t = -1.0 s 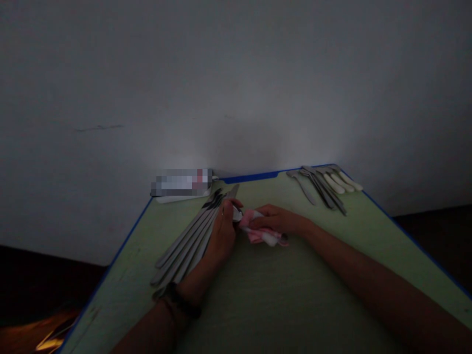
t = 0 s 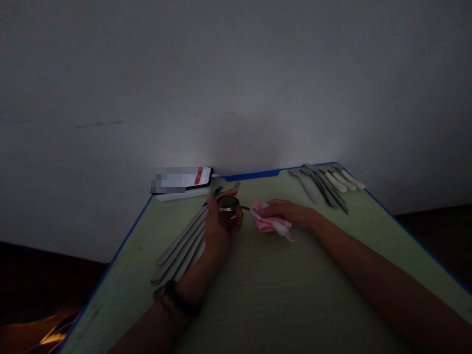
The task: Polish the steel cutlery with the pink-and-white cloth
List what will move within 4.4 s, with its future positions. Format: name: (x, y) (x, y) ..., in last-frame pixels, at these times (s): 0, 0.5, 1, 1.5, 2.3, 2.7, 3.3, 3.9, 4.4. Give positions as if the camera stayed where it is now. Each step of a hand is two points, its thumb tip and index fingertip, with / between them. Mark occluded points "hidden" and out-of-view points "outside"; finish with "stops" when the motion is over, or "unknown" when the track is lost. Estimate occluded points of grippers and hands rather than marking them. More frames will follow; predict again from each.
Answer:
steel spoon: (248, 208) (238, 208) (241, 200) (243, 202) (242, 203) (242, 205) (243, 203) (239, 209) (244, 212)
left hand: (213, 194)/(233, 194) (203, 195)/(230, 197) (239, 199)/(243, 196) (240, 198)/(243, 201) (234, 197)/(239, 202) (234, 197)/(239, 205) (234, 196)/(241, 203) (220, 193)/(221, 188) (236, 197)/(239, 192)
right hand: (259, 215)/(266, 220) (254, 217)/(261, 222) (259, 207)/(262, 217) (259, 206)/(263, 218) (257, 209)/(262, 219) (257, 212)/(264, 221) (255, 212)/(259, 219) (251, 224)/(256, 224) (251, 222)/(256, 225)

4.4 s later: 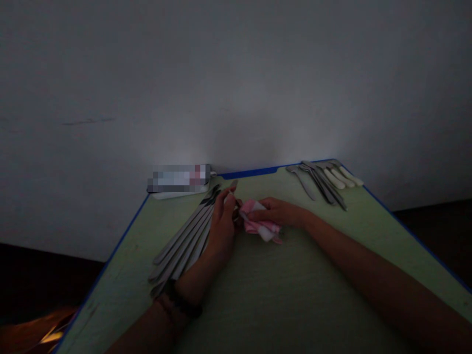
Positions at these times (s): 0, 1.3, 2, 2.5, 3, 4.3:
left hand: (233, 195)/(236, 190) (237, 196)/(239, 199) (224, 192)/(228, 193) unknown

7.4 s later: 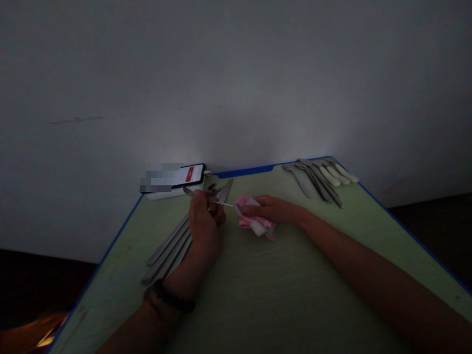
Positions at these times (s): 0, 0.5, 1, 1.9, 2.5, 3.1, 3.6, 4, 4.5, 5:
steel spoon: (221, 204) (225, 201) (233, 200) (226, 199) (231, 201) (233, 202) stops
left hand: (199, 187)/(211, 196) (221, 192)/(226, 200) (232, 196)/(235, 202) (224, 194)/(224, 206) (232, 196)/(232, 208) (237, 198)/(237, 205) (238, 200)/(240, 206) (238, 198)/(240, 204) (236, 199)/(237, 208) (234, 198)/(237, 207)
right hand: (243, 212)/(252, 220) (247, 208)/(255, 217) (250, 206)/(256, 213) (248, 205)/(254, 217) (249, 205)/(254, 216) (248, 209)/(251, 215) (246, 198)/(254, 215) (253, 212)/(251, 214) (247, 211)/(250, 218) (248, 208)/(253, 216)

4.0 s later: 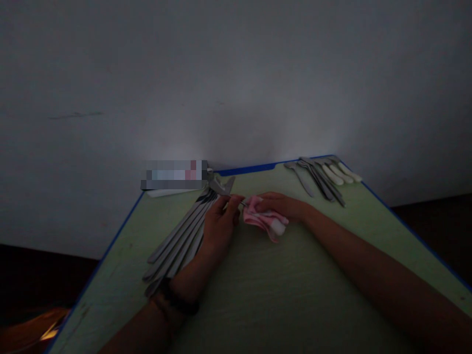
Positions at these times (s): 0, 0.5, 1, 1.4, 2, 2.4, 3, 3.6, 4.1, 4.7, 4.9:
steel spoon: (237, 203) (237, 202) (237, 202) (237, 201) (235, 200) (238, 200) (231, 195) (227, 193) (227, 194) (233, 197) (234, 197)
left hand: (240, 196)/(243, 202) (239, 197)/(239, 206) (237, 196)/(239, 205) (235, 195)/(238, 203) (235, 195)/(238, 199) (243, 199)/(243, 207) (230, 192)/(233, 190) (226, 190)/(230, 192) (225, 190)/(231, 192) (237, 195)/(242, 198) (236, 195)/(242, 195)

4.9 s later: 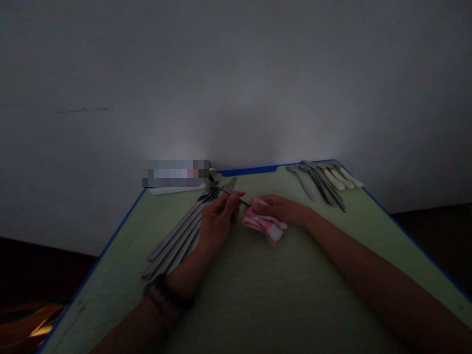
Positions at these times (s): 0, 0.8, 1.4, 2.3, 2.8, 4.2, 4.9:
steel spoon: (235, 198) (233, 197) (227, 202) (249, 206) (232, 198) (258, 205) (310, 179)
pink-and-white cloth: (264, 221) (265, 221) (265, 222) (265, 221) (263, 218) (256, 214) (255, 191)
left hand: (238, 195)/(243, 196) (215, 186)/(207, 174) (203, 186)/(197, 177) (242, 200)/(237, 185) (226, 190)/(214, 174) (250, 194)/(253, 191) (280, 206)/(282, 198)
right hand: (252, 207)/(255, 217) (253, 205)/(255, 217) (251, 208)/(254, 221) (250, 208)/(256, 219) (251, 207)/(253, 217) (266, 207)/(259, 213) (312, 183)/(305, 185)

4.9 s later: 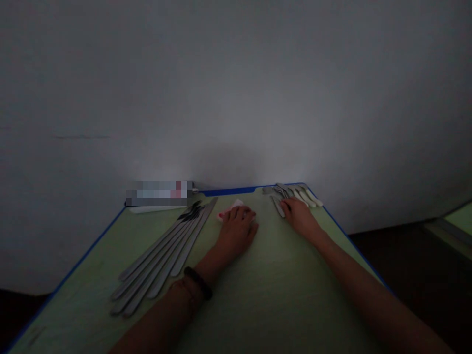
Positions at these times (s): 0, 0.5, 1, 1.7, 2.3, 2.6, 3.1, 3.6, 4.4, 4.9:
pink-and-white cloth: (234, 210) (234, 210) (235, 210) (233, 214) (235, 227) (231, 227) (231, 227) (231, 227) (235, 227) (235, 227)
steel table knife: (192, 239) (192, 239) (192, 239) (192, 239) (192, 239) (192, 239) (203, 240) (193, 236) (190, 238) (193, 239)
bunch of steel forks and knives: (161, 256) (161, 256) (161, 256) (161, 256) (161, 256) (161, 256) (159, 249) (161, 247) (163, 245) (160, 248)
left hand: (255, 224)/(257, 217) (255, 226)/(257, 219) (256, 226)/(258, 218) (246, 236)/(244, 214) (227, 247)/(235, 231) (216, 252)/(208, 230) (199, 247)/(198, 226) (195, 248)/(203, 227) (192, 245)/(200, 228) (200, 245)/(198, 224)
right hand: (282, 203)/(278, 205) (281, 199)/(274, 194) (279, 202)/(274, 196) (274, 208)/(269, 199) (249, 229)/(241, 212) (241, 233)/(240, 214) (241, 233)/(239, 215) (241, 234)/(239, 215) (251, 229)/(239, 213) (250, 229)/(239, 215)

